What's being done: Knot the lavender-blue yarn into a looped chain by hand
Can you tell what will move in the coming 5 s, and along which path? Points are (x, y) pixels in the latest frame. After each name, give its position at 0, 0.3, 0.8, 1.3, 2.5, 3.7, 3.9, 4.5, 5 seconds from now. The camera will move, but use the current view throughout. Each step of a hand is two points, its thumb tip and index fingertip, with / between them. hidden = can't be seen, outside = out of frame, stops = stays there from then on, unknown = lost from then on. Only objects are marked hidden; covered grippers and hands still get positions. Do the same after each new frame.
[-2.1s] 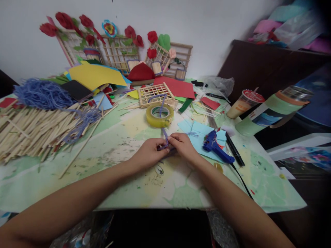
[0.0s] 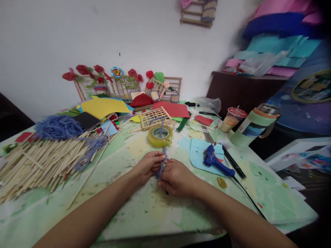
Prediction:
left hand: (167, 157)/(165, 157) (171, 162)/(168, 157) (169, 166)/(171, 159) (166, 164)/(170, 160) (168, 156)/(167, 161) (170, 158)/(168, 158) (171, 160)/(167, 158) (168, 159)/(165, 158) (164, 156)/(161, 155)
right hand: (160, 186)/(164, 185) (168, 160)/(169, 152) (165, 166)/(164, 160) (171, 161)/(173, 166) (168, 167)/(172, 173) (168, 173)/(167, 175) (167, 171)/(172, 178) (158, 127)/(164, 126) (166, 122)/(167, 122)

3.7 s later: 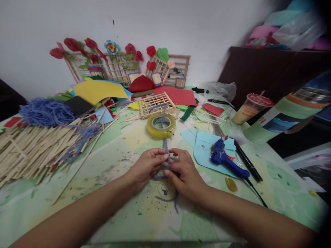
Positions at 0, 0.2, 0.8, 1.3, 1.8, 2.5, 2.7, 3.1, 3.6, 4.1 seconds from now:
lavender-blue yarn braid with loose strands: (168, 161) (167, 161) (168, 158) (165, 153) (161, 150) (160, 147) (161, 147) (159, 148) (160, 151) (162, 157)
left hand: (170, 155)/(168, 154) (170, 157)/(166, 154) (167, 156)/(164, 153) (162, 152)/(159, 150) (159, 147)/(158, 143) (163, 150)/(164, 146) (161, 149)/(161, 149) (161, 150)/(160, 148) (158, 153)/(164, 153) (159, 195)/(171, 195)
right hand: (166, 172)/(166, 174) (166, 170)/(171, 178) (158, 115)/(165, 114) (167, 110)/(170, 109) (168, 112)/(167, 114) (162, 153)/(159, 151) (165, 152)/(163, 152) (159, 144)/(163, 152) (160, 144)/(164, 151) (162, 148)/(169, 150)

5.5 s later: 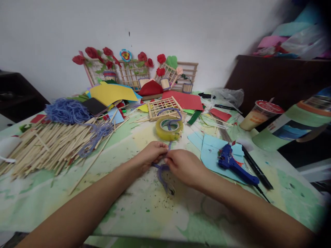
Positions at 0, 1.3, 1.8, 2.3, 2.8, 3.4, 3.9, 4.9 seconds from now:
lavender-blue yarn braid with loose strands: (164, 165) (166, 148) (169, 149) (169, 148) (168, 149) (172, 151) stops
left hand: (170, 150)/(168, 152) (167, 149)/(166, 147) (167, 150)/(167, 147) (169, 151)/(168, 149) (170, 153)/(168, 151) (168, 163)/(176, 166) (165, 164)/(172, 167) (164, 151)/(167, 151)
right hand: (168, 160)/(169, 164) (181, 136)/(185, 138) (200, 122)/(202, 121) (170, 152)/(169, 140) (175, 150)/(171, 147) (172, 153)/(179, 155) (174, 153)/(180, 154) (173, 156)/(177, 156)

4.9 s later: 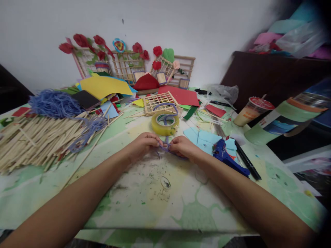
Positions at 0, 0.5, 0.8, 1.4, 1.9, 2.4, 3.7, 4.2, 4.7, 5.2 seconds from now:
left hand: (160, 145)/(163, 145) (160, 142)/(163, 139) (147, 130)/(149, 127) (167, 144)/(167, 149) (168, 145)/(166, 146) (167, 149)/(167, 144) (166, 151)/(169, 143) (165, 152)/(170, 146) (170, 158)/(169, 161) (164, 139)/(163, 138)
right hand: (169, 150)/(173, 150) (170, 150)/(175, 149) (170, 150)/(175, 149) (167, 152)/(170, 153) (167, 162)/(168, 165) (166, 145)/(167, 137) (168, 149)/(166, 153) (169, 148)/(170, 152) (168, 147)/(172, 153) (166, 150)/(170, 152)

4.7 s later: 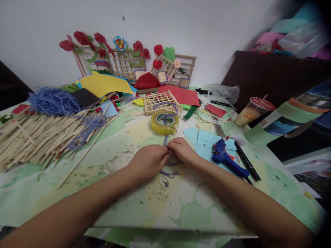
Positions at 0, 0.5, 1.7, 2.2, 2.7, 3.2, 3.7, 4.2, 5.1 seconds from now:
lavender-blue yarn braid with loose strands: (166, 144) (164, 148) (163, 147) (162, 148) (163, 146) (165, 144) (165, 153) stops
left hand: (169, 157)/(167, 161) (163, 138)/(163, 138) (166, 148)/(164, 147) (165, 147)/(164, 147) (161, 150)/(163, 150) (163, 160)/(164, 163) (161, 139)/(161, 143) (163, 159)/(169, 145) (166, 149)/(163, 152)
right hand: (167, 147)/(171, 152) (165, 149)/(170, 151) (154, 170)/(161, 174) (162, 149)/(162, 153) (163, 148)/(168, 152) (164, 148)/(170, 153) (162, 150)/(170, 154) (161, 150)/(166, 156) (164, 151)/(168, 155)

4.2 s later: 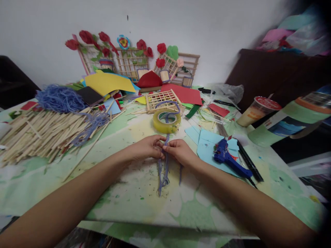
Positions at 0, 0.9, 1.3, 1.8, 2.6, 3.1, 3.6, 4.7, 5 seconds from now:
left hand: (164, 156)/(170, 143) (167, 147)/(165, 149) (168, 149)/(167, 148) (166, 145)/(167, 142) (170, 152)/(167, 149) (165, 161)/(169, 167) (166, 167)/(167, 171) (168, 149)/(163, 158) (160, 135)/(156, 143)
right hand: (163, 148)/(167, 154) (166, 148)/(170, 153) (163, 163)/(164, 164) (171, 136)/(174, 139) (168, 148)/(169, 156) (168, 147)/(172, 157) (167, 153)/(172, 159) (172, 153)/(173, 154) (172, 152)/(175, 154)

